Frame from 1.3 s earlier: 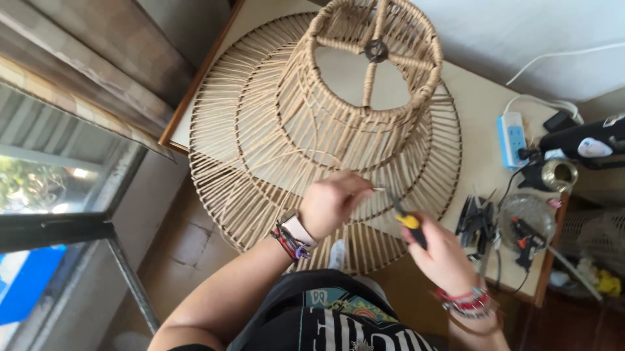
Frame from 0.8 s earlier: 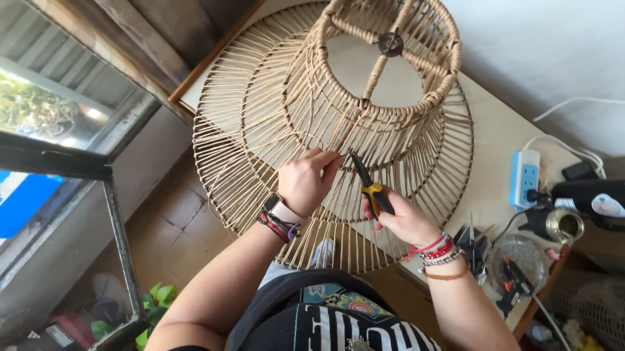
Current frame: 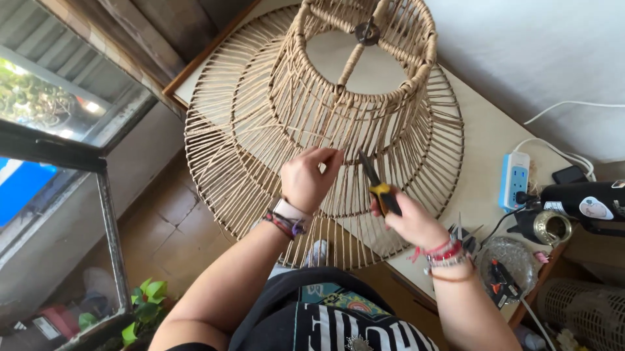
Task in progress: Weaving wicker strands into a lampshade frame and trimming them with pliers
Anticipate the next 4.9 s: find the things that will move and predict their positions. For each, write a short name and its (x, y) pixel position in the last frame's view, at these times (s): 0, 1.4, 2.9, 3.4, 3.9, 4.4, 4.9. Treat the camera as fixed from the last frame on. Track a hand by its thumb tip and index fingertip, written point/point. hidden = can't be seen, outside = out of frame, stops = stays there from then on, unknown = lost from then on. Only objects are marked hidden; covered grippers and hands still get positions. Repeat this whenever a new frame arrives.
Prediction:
yellow and black needle-nose pliers: (379, 187) (362, 204) (298, 192) (325, 227) (320, 202) (364, 243) (344, 209)
long loose wicker strand: (298, 131) (332, 147) (273, 113) (280, 140) (280, 132) (322, 189) (290, 153)
woven wicker lampshade: (334, 122) (322, 123) (323, 140) stops
left hand: (341, 158)/(338, 159) (346, 96)/(339, 86) (282, 147)/(278, 150) (289, 174)/(288, 173) (289, 164)/(286, 166) (313, 195)/(319, 179) (317, 175)/(310, 181)
right hand: (387, 215)/(373, 191) (366, 225)/(356, 213) (290, 223)/(286, 199) (322, 253)/(316, 237) (323, 233)/(311, 206) (361, 263)/(369, 242) (347, 233)/(332, 222)

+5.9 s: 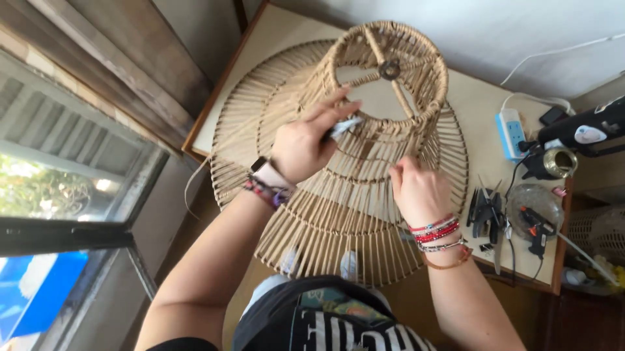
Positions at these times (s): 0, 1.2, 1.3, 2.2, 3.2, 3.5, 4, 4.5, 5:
yellow and black needle-nose pliers: (334, 132) (308, 182) (307, 180) (311, 181) (313, 179) stops
long loose wicker strand: (383, 164) (381, 161) (411, 166) (440, 178) (386, 159) (383, 161) (395, 157) (435, 172) (402, 162)
left hand: (331, 141)/(358, 107) (317, 180)/(330, 173) (316, 181)/(329, 173) (310, 178)/(328, 173) (317, 178)/(323, 174) (316, 174)/(326, 175) (313, 172)/(325, 174) (315, 178)/(321, 176) (316, 179)/(320, 175)
right hand: (388, 173)/(398, 172) (383, 167)/(387, 171) (440, 189)/(442, 187) (488, 192)/(488, 196) (391, 162)/(392, 160) (388, 172)/(388, 166) (410, 168)/(409, 162) (475, 183)/(475, 187) (424, 173)/(429, 169)

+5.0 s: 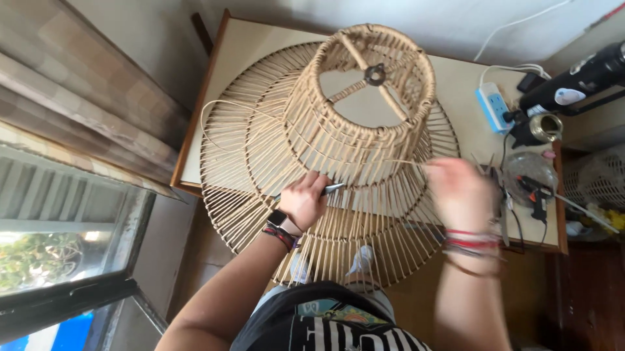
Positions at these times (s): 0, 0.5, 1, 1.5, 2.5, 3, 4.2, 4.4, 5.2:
yellow and black needle-nose pliers: (320, 191) (320, 191) (320, 191) (317, 193) (320, 190) (319, 192) (312, 159) (316, 161) (288, 145)
long loose wicker strand: (408, 163) (387, 165) (436, 162) (421, 162) (398, 165) (388, 166) (389, 167) (389, 169) (374, 169)
left hand: (321, 193)/(324, 188) (321, 192)/(325, 189) (320, 192)/(323, 189) (315, 193)/(324, 189) (317, 196)/(323, 186) (318, 195)/(324, 188) (330, 163)/(323, 166) (325, 170)/(321, 172) (309, 149)/(312, 145)
right hand: (431, 169)/(436, 164) (389, 166)/(390, 166) (476, 163)/(471, 168) (458, 171)/(448, 176) (420, 171)/(421, 175) (395, 183)/(400, 174) (418, 170)/(415, 180) (413, 166)/(404, 183) (402, 176)/(404, 176)

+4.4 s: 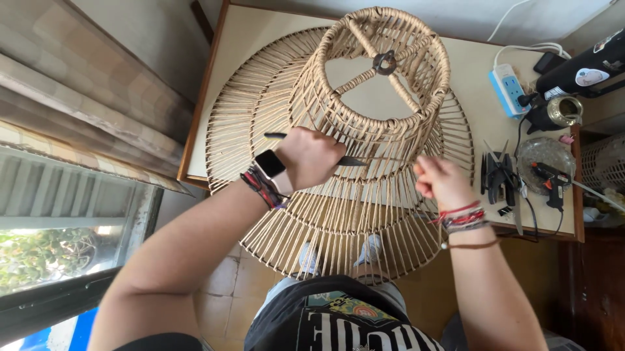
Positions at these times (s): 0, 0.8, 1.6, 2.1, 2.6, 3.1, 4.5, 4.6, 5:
yellow and black needle-nose pliers: (322, 154) (292, 138) (292, 123) (303, 189) (319, 163) (318, 154) (292, 144) (289, 142) (275, 126)
long loose wicker strand: (398, 161) (383, 161) (384, 161) (416, 167) (404, 161) (381, 158) (413, 203) stops
woven wicker lampshade: (349, 139) (349, 139) (349, 139) (349, 139) (349, 139) (349, 139) (345, 126) (343, 126) (342, 120)
left hand: (332, 163)/(328, 165) (315, 142)/(318, 138) (317, 127)/(307, 116) (316, 185)/(323, 175) (340, 160)/(346, 154) (339, 161)/(332, 162) (297, 135)/(317, 101) (295, 133)/(318, 102) (280, 117)/(310, 89)
right hand: (423, 157)/(414, 175) (412, 168)/(414, 168) (406, 162)/(411, 165) (442, 170)/(435, 174) (424, 165)/(430, 164) (398, 163)/(399, 168) (428, 162)/(434, 176) (427, 163)/(429, 174) (437, 167)/(433, 164)

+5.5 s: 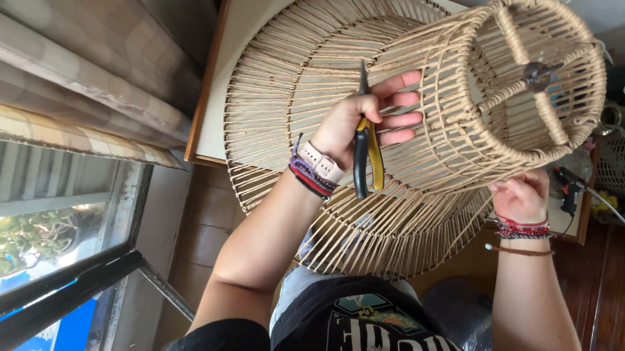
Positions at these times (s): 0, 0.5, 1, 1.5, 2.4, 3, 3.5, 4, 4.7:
yellow and black needle-nose pliers: (366, 128) (393, 209) (426, 209) (424, 216) (340, 207) (358, 172) (331, 83) (327, 67) (381, 212)
long loose wicker strand: (475, 218) (488, 212) (493, 162) (497, 158) (480, 147) (486, 156) (455, 143) (448, 155) (485, 240)
woven wicker lampshade: (415, 115) (414, 121) (407, 132) (416, 135) (400, 129) (406, 133) (403, 103) (404, 110) (415, 128)
left hand: (380, 121)/(416, 79) (403, 198)/(421, 160) (434, 198)/(429, 148) (427, 202)/(433, 160) (349, 215)/(337, 178) (360, 178)/(349, 147) (337, 84)/(338, 58) (339, 74)/(338, 48) (392, 217)/(389, 200)
right hand: (508, 180)/(515, 179) (499, 176)/(517, 195) (498, 165)/(511, 179) (498, 159)/(510, 177) (485, 168)/(504, 148) (490, 171)/(490, 157) (448, 173)/(447, 163) (440, 182)/(445, 177) (574, 274)/(575, 267)

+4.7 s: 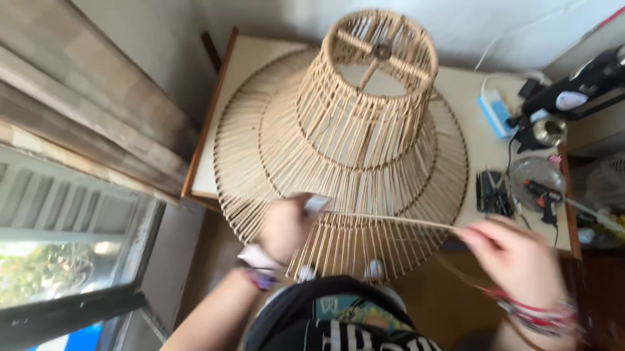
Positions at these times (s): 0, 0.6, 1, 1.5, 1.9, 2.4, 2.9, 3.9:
yellow and black needle-nose pliers: (309, 207) (218, 203) (171, 199) (173, 207) (209, 210) (203, 206) (298, 238) (321, 220)
long loose wicker strand: (391, 218) (391, 196) (343, 201) (335, 200) (327, 196) (320, 199) (341, 222) (292, 186)
left hand: (317, 210)/(315, 197) (222, 217)/(230, 199) (194, 188)/(175, 208) (184, 203)/(175, 201) (214, 206)/(223, 200) (212, 214)/(202, 213) (311, 239)/(316, 220) (311, 169)/(320, 172)
right hand: (463, 235)/(465, 231) (469, 231)/(475, 229) (478, 232)/(479, 231) (462, 220)/(463, 215) (419, 221)/(421, 215) (418, 210)/(423, 208) (358, 225)/(359, 222) (324, 248)/(322, 244)

